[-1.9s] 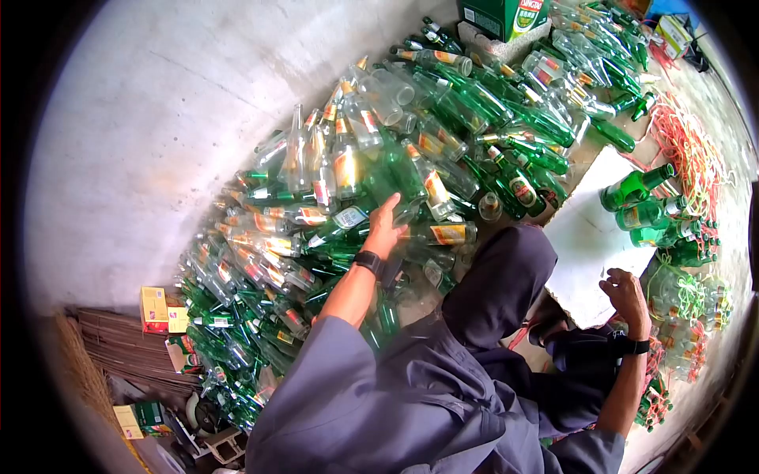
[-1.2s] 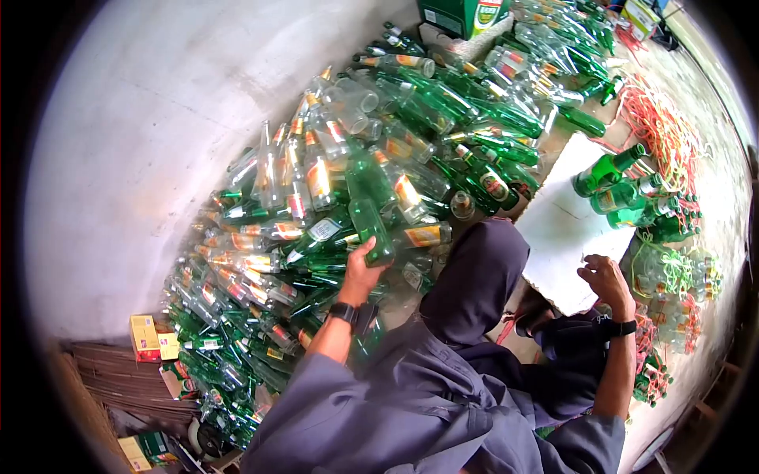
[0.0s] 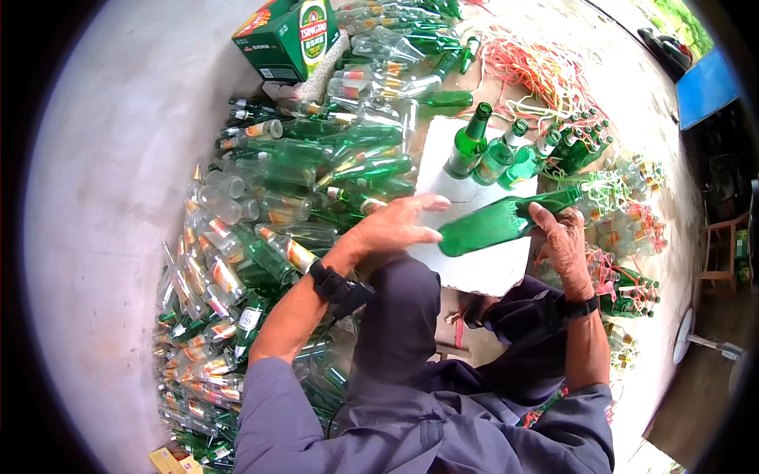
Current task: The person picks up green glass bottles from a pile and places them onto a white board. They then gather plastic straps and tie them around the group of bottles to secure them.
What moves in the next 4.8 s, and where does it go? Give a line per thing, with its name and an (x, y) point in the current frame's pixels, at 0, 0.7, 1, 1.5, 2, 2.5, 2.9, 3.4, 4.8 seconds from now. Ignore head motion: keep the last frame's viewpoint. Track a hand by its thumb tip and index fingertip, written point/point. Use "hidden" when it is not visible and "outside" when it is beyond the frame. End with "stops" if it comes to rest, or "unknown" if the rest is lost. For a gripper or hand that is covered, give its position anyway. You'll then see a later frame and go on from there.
green glass bottle: (498, 222) (520, 191) (517, 187) (522, 189) stops
green glass bottle: (376, 168) (376, 168) (376, 168) (376, 164) (405, 170) (490, 190) (502, 187) (491, 180) (496, 185)
left hand: (436, 239)/(448, 203) (345, 183)/(343, 188) (341, 164)/(340, 170) (358, 149)/(350, 153) (412, 143)/(400, 132) (509, 171)/(499, 156) (527, 169)/(518, 154) (494, 196)/(479, 168) (389, 115)/(391, 113)
right hand: (537, 205)/(529, 215) (533, 184)/(544, 199) (530, 186)/(541, 194) (529, 185)/(539, 192) (527, 187)/(531, 176) (526, 187)/(533, 182) (527, 187)/(535, 184) (520, 199)/(527, 189) (528, 212)/(530, 201)

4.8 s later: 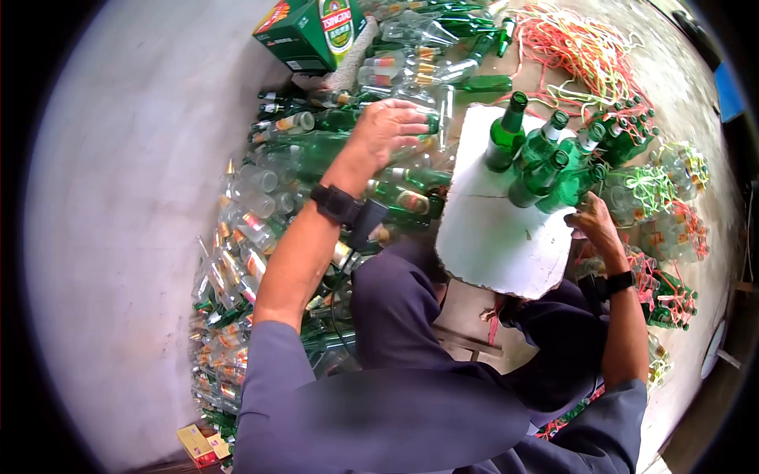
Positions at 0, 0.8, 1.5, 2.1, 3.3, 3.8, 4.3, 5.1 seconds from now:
green bottle with white neck label: (425, 180) (425, 180) (428, 176) (422, 171) (507, 180) (501, 169) stops
left hand: (414, 107)/(416, 104) (397, 174)/(401, 169) (404, 163)/(402, 163) (403, 159)/(401, 159) (504, 151)/(508, 143) (502, 176)/(480, 131) (495, 186)/(489, 169) (442, 141)/(440, 145)
right hand: (569, 213)/(572, 200) (566, 213)/(570, 212) (558, 212)/(562, 215) (558, 213)/(564, 215) (558, 217)/(562, 209) (556, 217)/(561, 208) (556, 214)/(558, 203) (557, 210)/(558, 202)

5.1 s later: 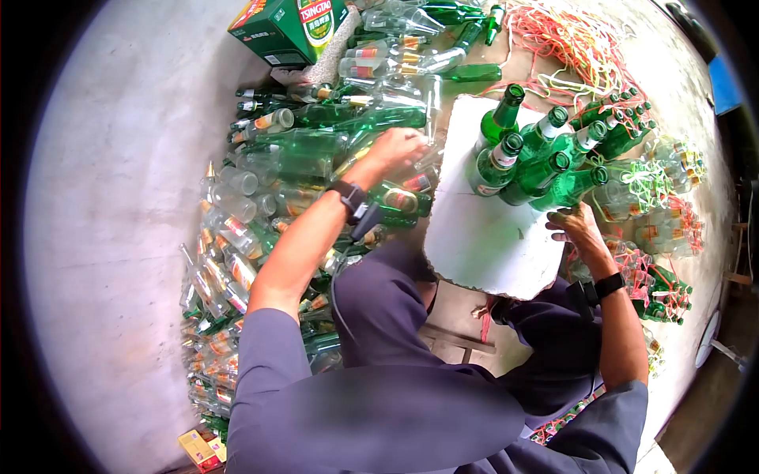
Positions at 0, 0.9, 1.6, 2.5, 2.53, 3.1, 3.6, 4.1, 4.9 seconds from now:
green bottle with red and white label: (398, 200) (398, 200) (397, 199) (560, 283) (563, 282) (566, 258) (567, 243) (571, 235) (563, 236)
left hand: (429, 138)/(426, 142) (360, 185)/(361, 182) (372, 188)/(371, 185) (498, 250)/(497, 243) (505, 251)/(504, 245) (570, 260)/(576, 246) (576, 233)/(578, 208) (536, 157)/(536, 164) (523, 152)/(531, 168)
right hand: (552, 211)/(553, 201) (549, 214)/(553, 207) (551, 217)/(556, 207) (529, 263)/(533, 220) (530, 265)/(534, 220) (542, 259)/(546, 238) (551, 245)/(552, 220) (565, 229)/(573, 226) (555, 227)/(566, 229)

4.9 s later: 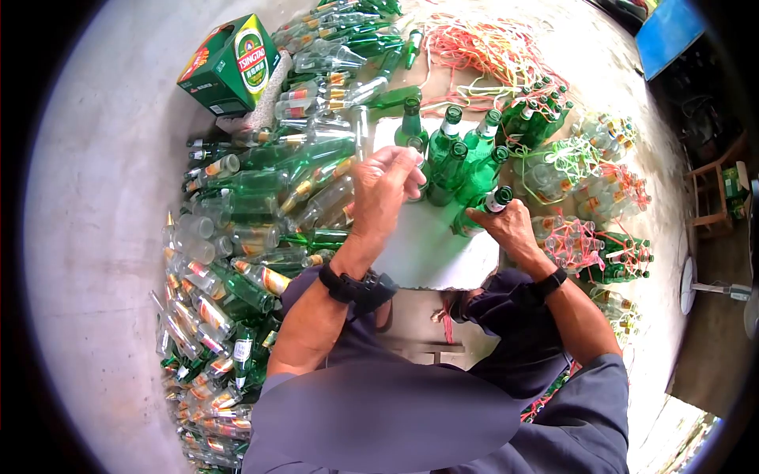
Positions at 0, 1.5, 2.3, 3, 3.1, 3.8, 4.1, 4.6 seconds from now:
green bottle with red and white label: (478, 213) (490, 210) (487, 212) (495, 217) (498, 218) (499, 219) (496, 217) (487, 213)
green glass bottle: (320, 239) (320, 239) (320, 239) (320, 239) (320, 239) (320, 239) (331, 223) (342, 222)
left hand: (411, 146)/(424, 158) (454, 195)/(470, 197) (356, 172)/(365, 179) (290, 242)/(288, 243) (290, 241)/(287, 242) (286, 234)/(293, 224) (302, 227)/(304, 218) (335, 212)/(328, 208)
right hand: (471, 208)/(484, 209) (504, 177)/(475, 183) (506, 172)/(474, 186) (488, 218)/(502, 185) (491, 224)/(506, 187) (507, 205)/(505, 188) (498, 204)/(505, 181) (500, 177)/(481, 191)

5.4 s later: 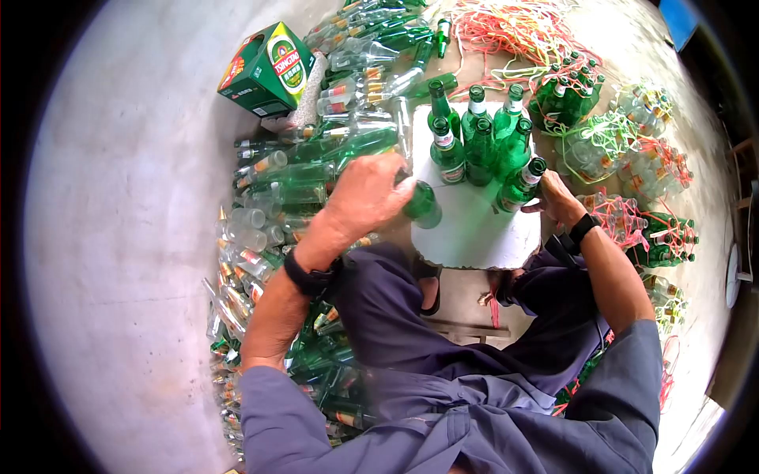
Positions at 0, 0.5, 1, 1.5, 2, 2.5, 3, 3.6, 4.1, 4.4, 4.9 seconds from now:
green glass bottle: (420, 203) (485, 193) (483, 186) (480, 187) (484, 186) (488, 183) (483, 189) stops
left hand: (412, 178)/(402, 169) (487, 176)/(473, 166) (490, 186)/(471, 159) (492, 209)/(478, 175) (496, 207)/(487, 172) (463, 204)/(451, 191) (358, 219)/(351, 198) (350, 333)/(360, 328) (358, 333)/(371, 329) (365, 330)/(373, 328) (380, 336)/(389, 332)
right hand: (532, 158)/(516, 168) (534, 158)/(518, 166) (534, 158)/(517, 166) (534, 150)/(517, 162) (535, 150)/(515, 166) (534, 147)/(518, 164) (546, 140)/(534, 153) (557, 134)/(546, 139) (569, 132)/(557, 142) (567, 132)/(555, 142) (553, 124)/(546, 136)

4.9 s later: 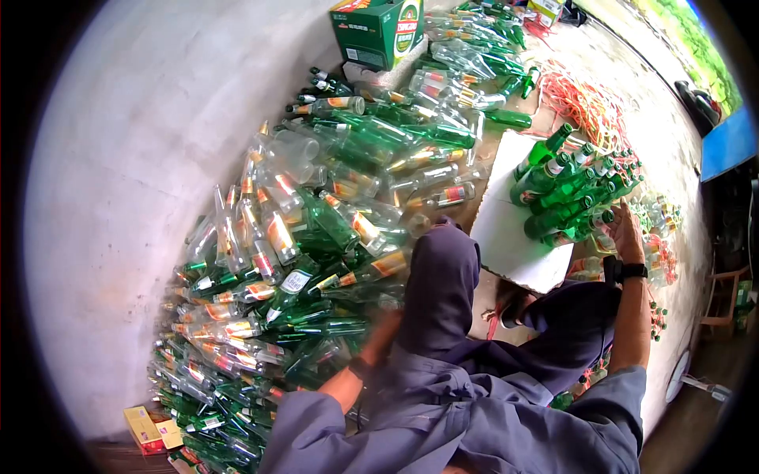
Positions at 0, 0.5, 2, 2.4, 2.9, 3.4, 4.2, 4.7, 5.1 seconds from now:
pale green glass bottle: (377, 132) (377, 132) (377, 132) (377, 132) (377, 132) (383, 131) (433, 135) (519, 202) (534, 206)
left hand: (407, 316)/(414, 315) (402, 332)/(412, 323) (380, 262)/(382, 267) (376, 158)/(373, 162) (354, 106)/(348, 116) (355, 104)/(354, 116) (435, 112)/(418, 111) (539, 189)/(532, 173) (556, 201)/(548, 181)
right hand: (625, 196)/(610, 202) (626, 207)/(619, 210) (608, 300)/(613, 284) (616, 293)/(615, 289) (610, 287)/(609, 283) (605, 280)/(606, 277) (609, 282)/(611, 278) (613, 289)/(613, 284) (614, 290)/(614, 285)

